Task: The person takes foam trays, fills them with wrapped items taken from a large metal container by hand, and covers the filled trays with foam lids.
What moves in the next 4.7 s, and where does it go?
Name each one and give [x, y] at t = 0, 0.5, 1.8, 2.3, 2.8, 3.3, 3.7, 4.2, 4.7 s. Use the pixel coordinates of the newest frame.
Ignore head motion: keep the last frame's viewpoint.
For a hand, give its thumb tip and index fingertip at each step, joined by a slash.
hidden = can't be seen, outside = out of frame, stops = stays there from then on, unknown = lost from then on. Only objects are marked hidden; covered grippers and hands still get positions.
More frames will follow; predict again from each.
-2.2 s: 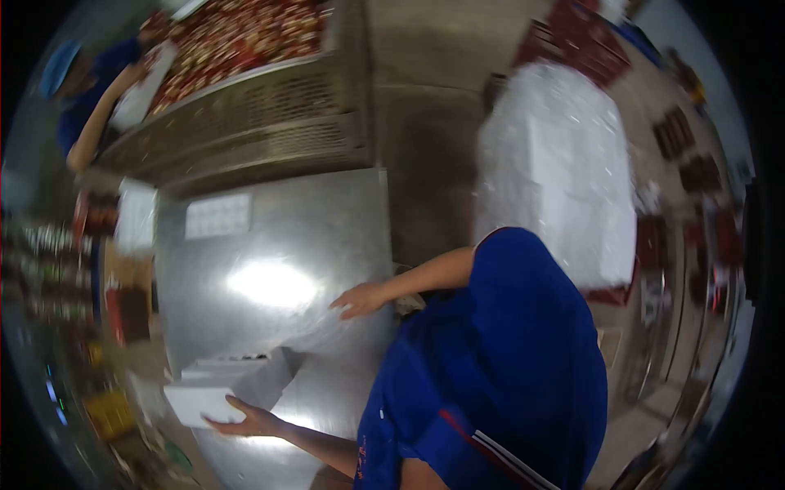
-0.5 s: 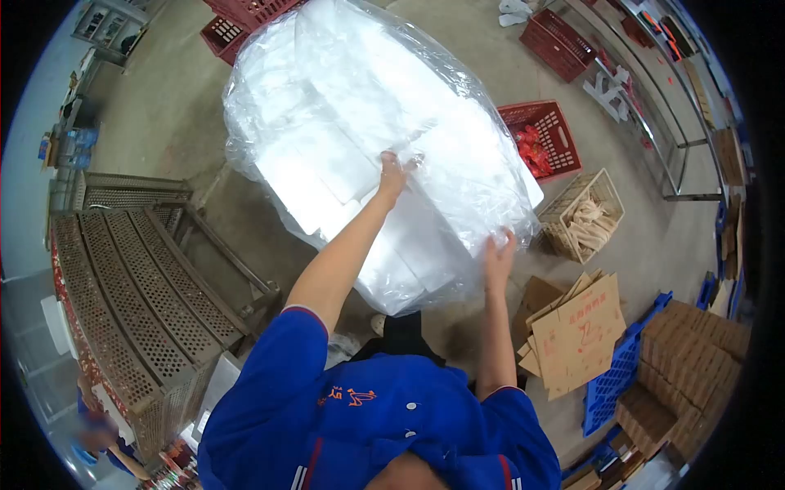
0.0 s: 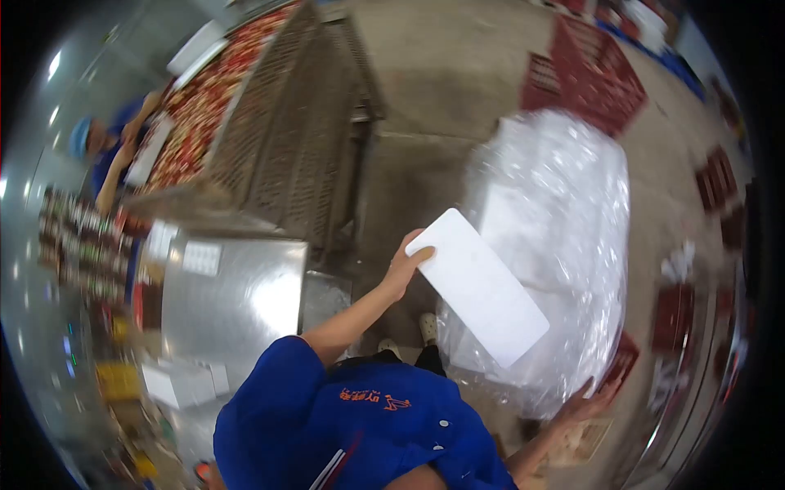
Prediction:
white foam tray: [481, 289] [292, 350] [272, 329] [263, 311] stops
white foam lid: [478, 284] [276, 350] hidden hidden hidden hidden hidden hidden hidden
red and gold wrapped egg: hidden hidden hidden hidden [192, 145] [218, 322] [236, 317] [239, 315] [238, 303]
red and gold wrapped egg: hidden hidden hidden [202, 150] [178, 126] [203, 197] [252, 276] [249, 280] [249, 282]
left hand: [432, 250]/[426, 232] [234, 382]/[241, 373] [261, 362]/[267, 358] [161, 279]/[156, 282] [192, 141]/[189, 141] [209, 333]/[213, 322] [238, 318]/[233, 320] [243, 318]/[236, 313] [243, 312]/[241, 304]
right hand: [593, 378]/[615, 377] [311, 315]/[321, 294] [221, 267]/[215, 274] [208, 132]/[191, 144] [174, 118]/[180, 126] [204, 176]/[190, 179] [256, 283]/[249, 276] stops

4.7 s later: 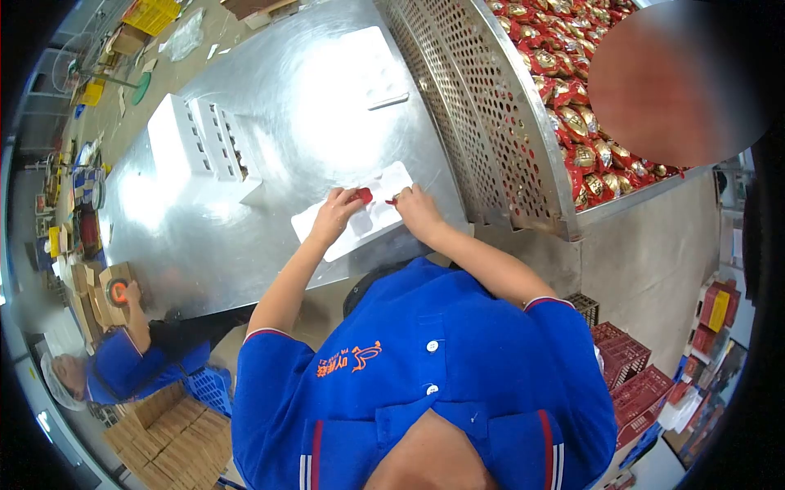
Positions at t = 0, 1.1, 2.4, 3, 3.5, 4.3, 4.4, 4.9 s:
red and gold wrapped egg: hidden hidden [326, 216] [361, 221] stops
red and gold wrapped egg: hidden [683, 147] [479, 268] [404, 217] stops
left hand: [352, 208]/[361, 199] [665, 154]/[676, 125] [314, 219]/[320, 211] [350, 232]/[363, 224] [356, 229]/[368, 222] [629, 111]/[638, 79] [687, 105]/[687, 78] [673, 113]/[674, 93]
right hand: [404, 205]/[405, 203] [677, 155]/[678, 137] [474, 272]/[492, 244] [399, 193]/[402, 189] [403, 199]/[401, 189] [667, 138]/[666, 122] [667, 143]/[669, 126] [661, 150]/[667, 129]

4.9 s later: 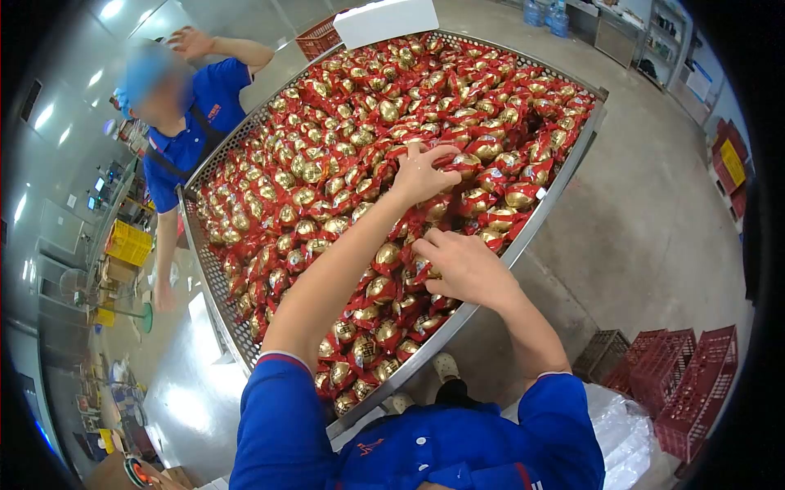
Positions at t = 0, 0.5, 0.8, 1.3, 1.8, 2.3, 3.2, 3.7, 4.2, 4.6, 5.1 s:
bunch of red and gold wrapped eggs: hidden [452, 165] [397, 162] [215, 220] [187, 402] [260, 419] [268, 421] [268, 420] [250, 431] [250, 435] [246, 439]
red and gold wrapped egg: hidden hidden [423, 261] [443, 243] [322, 484] [300, 404] [297, 411] stops
left hand: [461, 182]/[456, 145] [463, 184]/[453, 151] [406, 155]/[399, 144] [194, 201]/[197, 180] [180, 402]/[181, 382] [266, 430]/[258, 416] [278, 431]/[266, 418] [277, 430]/[268, 418] [255, 438]/[247, 426] [254, 440]/[245, 428] [242, 443]/[237, 432]
right hand: [435, 282]/[425, 249] [431, 279]/[431, 247] [432, 280]/[428, 248] [430, 271]/[419, 240] outside/[294, 477] [291, 413]/[292, 407] [299, 435]/[294, 425] [288, 429]/[281, 423] [270, 426]/[265, 417] [273, 419]/[275, 416] [286, 442]/[270, 440]

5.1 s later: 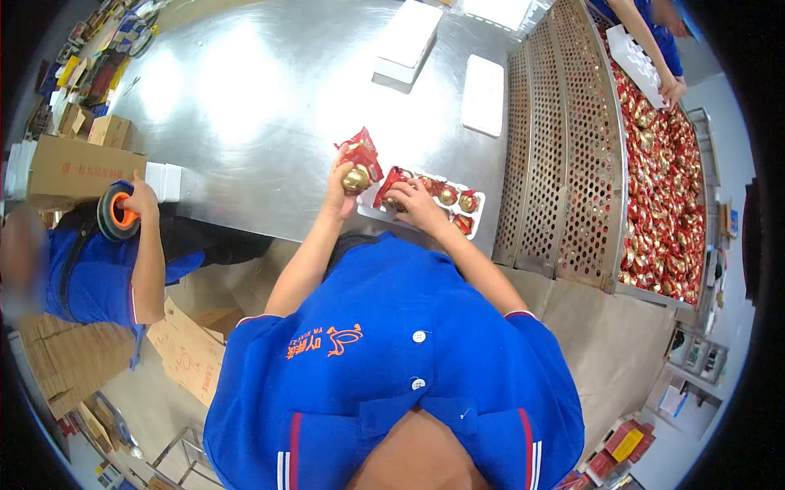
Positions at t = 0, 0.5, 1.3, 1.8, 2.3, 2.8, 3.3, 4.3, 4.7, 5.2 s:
bunch of red and gold wrapped eggs: [358, 165] [349, 191] [362, 187] [368, 190] [329, 197] [332, 193] [366, 203] [339, 199] [608, 214] hidden
left hand: [354, 167]/[350, 145] [342, 192]/[344, 169] [364, 209]/[364, 173] [368, 211]/[371, 179] [311, 182]/[331, 181] [305, 181]/[331, 180] [347, 169]/[372, 200] [337, 197]/[341, 190] [401, 163]/[404, 149] [449, 202]/[459, 194]
right hand: [398, 215]/[388, 196] [386, 196]/[396, 182] [394, 205]/[401, 194] [395, 204]/[400, 193] [382, 168]/[391, 155] [379, 178]/[384, 171] [362, 200]/[359, 187] [374, 206]/[374, 184] [580, 209]/[612, 207] [656, 261]/[670, 259]

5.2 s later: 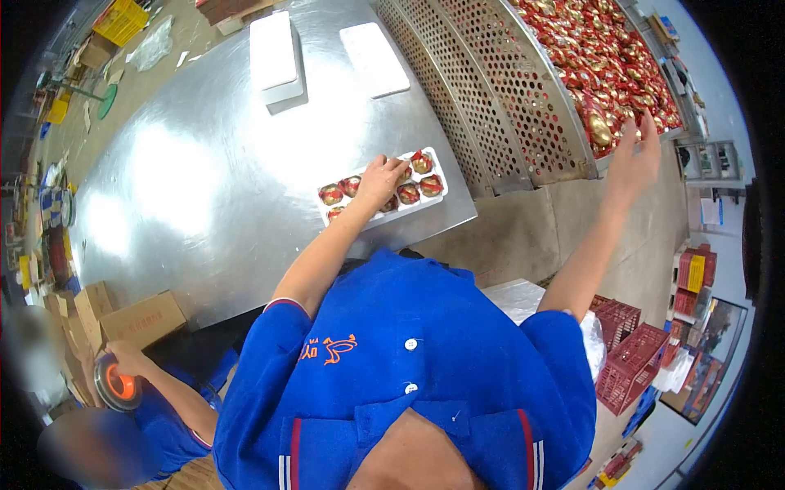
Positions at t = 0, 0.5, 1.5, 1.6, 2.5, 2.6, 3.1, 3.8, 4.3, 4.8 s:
white foam tray: [383, 190] [383, 190] [354, 199] [362, 193] [252, 43] [259, 42] [279, 38] hidden hidden hidden
white foam lid: hidden hidden [342, 185] [339, 183] [256, 37] [260, 27] [264, 32] hidden hidden hidden
left hand: [400, 178]/[404, 165] [357, 163]/[334, 151] [268, 216]/[297, 197] [275, 205]/[297, 188] [241, 59]/[224, 55] [256, 55]/[236, 48] [258, 64]/[228, 64] [540, 332]/[550, 326] [520, 351]/[525, 354] [547, 333]/[557, 338]
right hand: [622, 123]/[635, 113] [448, 163]/[447, 163] [372, 148]/[377, 138] [374, 148]/[373, 141] [276, 57]/[280, 41] [275, 43]/[277, 37] [293, 109]/[301, 86] [523, 366]/[532, 376] [499, 380]/[497, 389] [538, 398]/[539, 400]

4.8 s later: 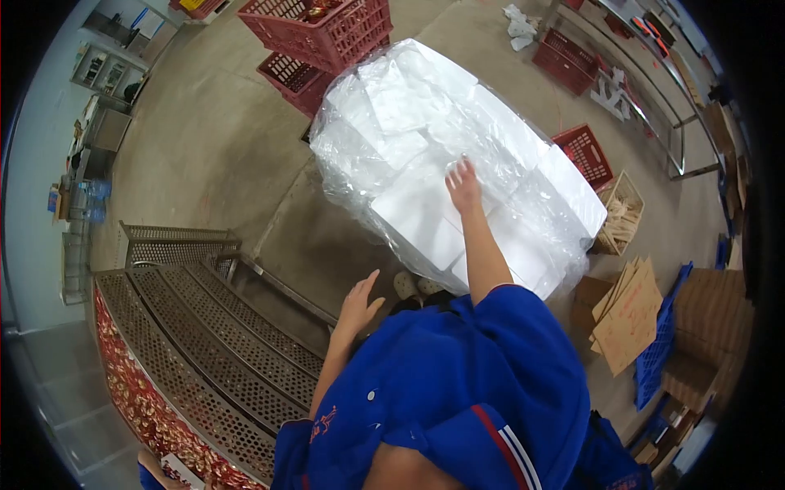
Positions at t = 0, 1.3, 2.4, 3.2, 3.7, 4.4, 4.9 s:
white foam tray: hidden [406, 166] [371, 274] [391, 439] [391, 463] [344, 488] [344, 488]
left hand: [382, 300]/[376, 274] [396, 152]/[375, 155] [340, 316]/[338, 303] [422, 462]/[413, 463] outside outside [245, 457]/[221, 448]
right hand: [462, 169]/[463, 160] [475, 183]/[474, 165] [509, 238]/[471, 221] [400, 452]/[404, 459] [409, 455]/[404, 465] [205, 445]/[201, 438] [192, 449]/[189, 452]

